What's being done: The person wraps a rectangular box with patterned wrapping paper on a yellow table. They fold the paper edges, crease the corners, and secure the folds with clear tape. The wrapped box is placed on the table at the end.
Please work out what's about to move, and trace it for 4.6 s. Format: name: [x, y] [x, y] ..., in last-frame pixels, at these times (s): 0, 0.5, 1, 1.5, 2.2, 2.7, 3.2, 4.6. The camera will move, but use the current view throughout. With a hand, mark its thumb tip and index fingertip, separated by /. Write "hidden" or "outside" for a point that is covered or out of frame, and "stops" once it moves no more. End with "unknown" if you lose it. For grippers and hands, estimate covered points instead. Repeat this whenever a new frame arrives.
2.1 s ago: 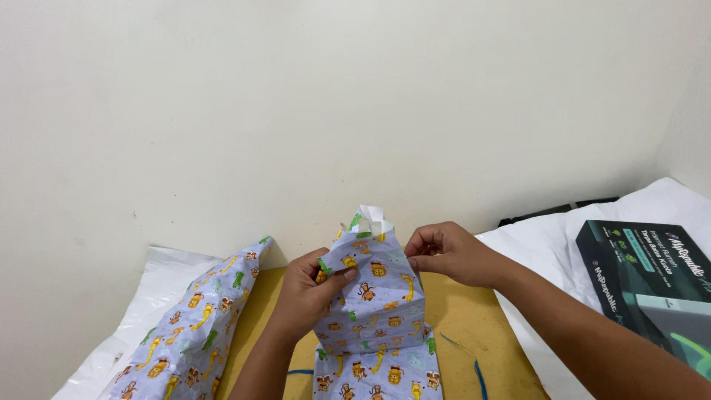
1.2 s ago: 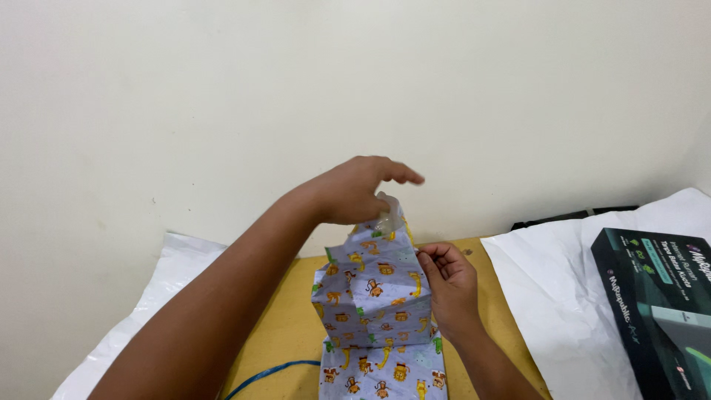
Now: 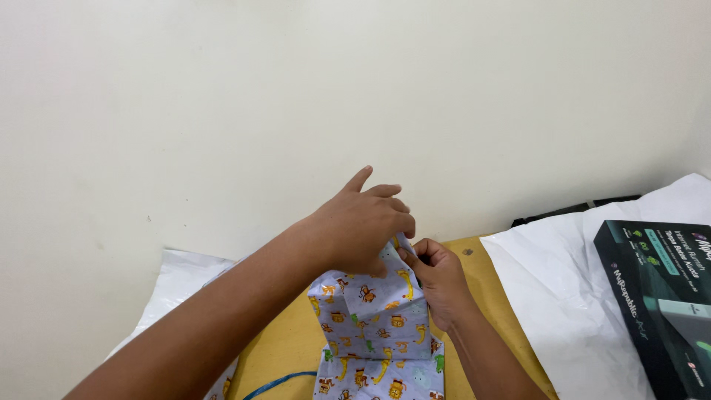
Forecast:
left hand: [373, 273]/[407, 236] [364, 238]/[381, 233] [381, 250]/[362, 226] [381, 176]/[372, 170] [349, 272]/[347, 265] [350, 267]/[348, 260] [363, 271]/[354, 265] [364, 246]/[364, 237]
right hand: [399, 250]/[407, 261] [409, 250]/[401, 250] [410, 249]/[405, 251] [409, 250]/[404, 254] [396, 270]/[394, 255] [397, 262]/[395, 253] [394, 276]/[393, 239] [398, 255]/[392, 251]

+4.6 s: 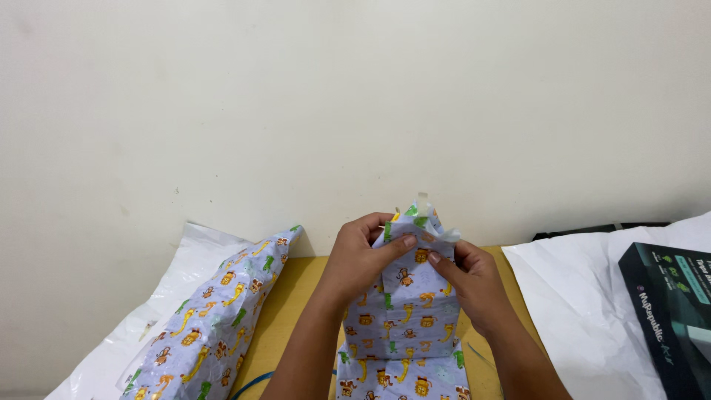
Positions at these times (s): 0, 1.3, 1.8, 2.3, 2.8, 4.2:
left hand: [409, 243]/[407, 234] [398, 275]/[394, 266] [388, 262]/[388, 265] [372, 272]/[380, 267] [362, 265]/[362, 259] [361, 268]/[358, 268]
right hand: [433, 256]/[425, 251] [430, 270]/[423, 260] [436, 264]/[422, 266] [445, 274]/[432, 260] [446, 248]/[432, 245] [450, 252]/[439, 246]

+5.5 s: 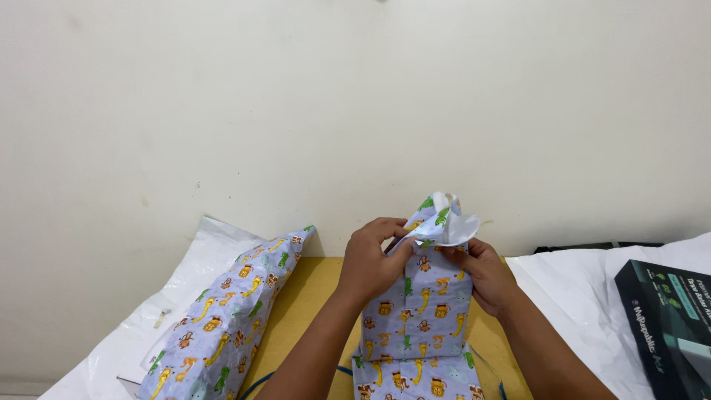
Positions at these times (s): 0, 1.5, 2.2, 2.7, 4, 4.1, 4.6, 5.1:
left hand: [415, 241]/[411, 241] [431, 232]/[426, 241] [422, 203]/[425, 222] [434, 229]/[423, 211] [435, 222]/[424, 203] [434, 217]/[424, 201] [425, 212]/[424, 205] [425, 211]/[421, 199]
right hand: [449, 247]/[440, 243] [455, 234]/[442, 232] [445, 239]/[434, 234] [448, 249]/[437, 249] [448, 246]/[438, 246] [448, 246]/[438, 246] [464, 210]/[453, 216] [448, 213]/[442, 218]

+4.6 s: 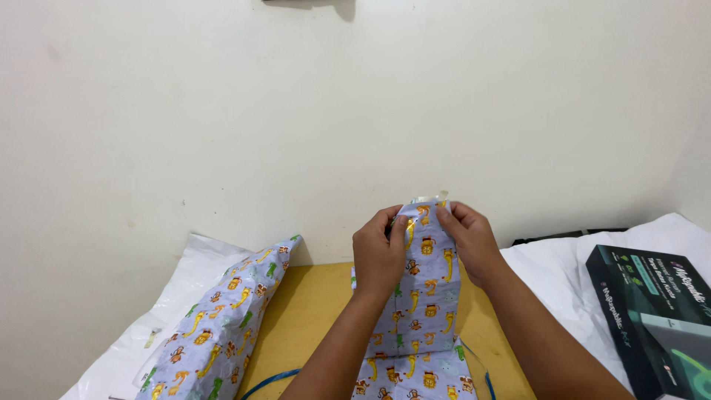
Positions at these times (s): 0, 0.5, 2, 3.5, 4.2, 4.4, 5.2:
left hand: [403, 216]/[402, 210] [403, 215]/[398, 203] [399, 269]/[393, 276] [378, 279]/[388, 270] [394, 286]/[392, 256] [402, 286]/[405, 252] [385, 281]/[361, 239]
right hand: [441, 211]/[432, 217] [426, 216]/[421, 220] [433, 267]/[426, 267] [440, 270]/[433, 259] [448, 254]/[434, 255] [441, 259]/[435, 254] [442, 281]/[425, 265]

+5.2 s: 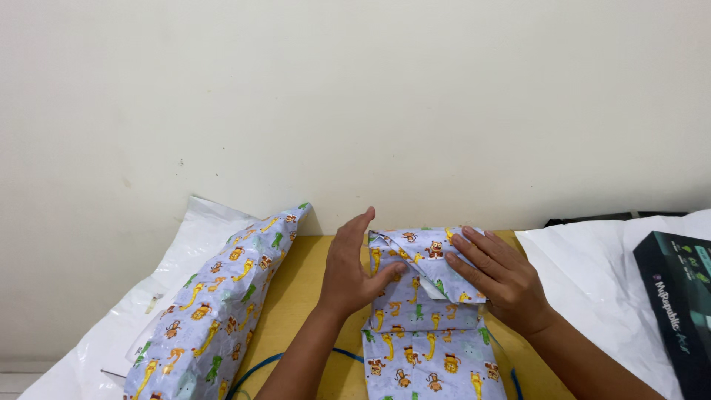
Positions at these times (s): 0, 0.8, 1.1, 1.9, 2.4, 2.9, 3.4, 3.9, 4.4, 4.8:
box in lavender animal-print wrapping paper: [425, 329] [423, 327] [422, 319] [437, 346] [436, 342] [431, 344] stops
left hand: [401, 266]/[376, 219] [432, 244]/[424, 211] [418, 233]/[405, 207] [359, 281]/[349, 260] [388, 283]/[374, 253] [371, 263]/[370, 250] [387, 273]/[371, 248] [387, 281]/[367, 244] [365, 258]/[367, 245] [365, 260]/[368, 246]
right hand: [465, 270]/[446, 251] [471, 266]/[441, 239] [448, 271]/[434, 244] [406, 266]/[402, 256] [399, 268]/[399, 262] [401, 271]/[401, 260] [400, 270]/[404, 266] [389, 251]/[391, 251] [388, 241]/[387, 248] [382, 247]/[383, 254]

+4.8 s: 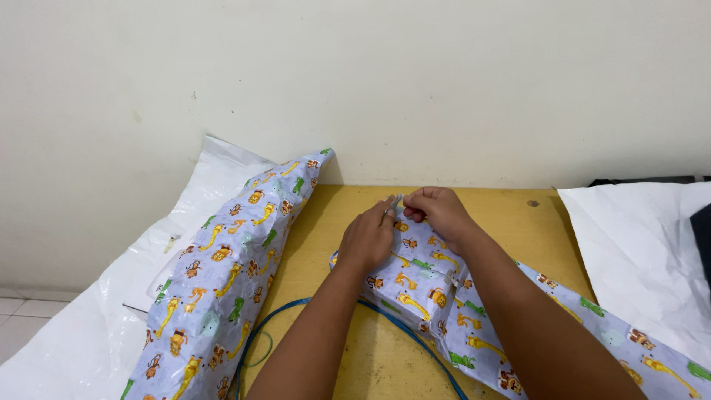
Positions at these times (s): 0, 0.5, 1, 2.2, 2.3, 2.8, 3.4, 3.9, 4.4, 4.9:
left hand: [390, 212]/[393, 198] [390, 213]/[392, 201] [390, 211]/[391, 199] [429, 243]/[409, 207] [423, 240]/[408, 208] [403, 230]/[403, 206] stops
right hand: [407, 200]/[407, 208] [410, 204]/[410, 207] [412, 201]/[414, 204] [419, 198]/[420, 198] [421, 200]/[424, 200] [425, 205]/[425, 205] [422, 213]/[419, 206] [428, 226]/[413, 220] [457, 239]/[415, 218] [427, 205]/[428, 206]

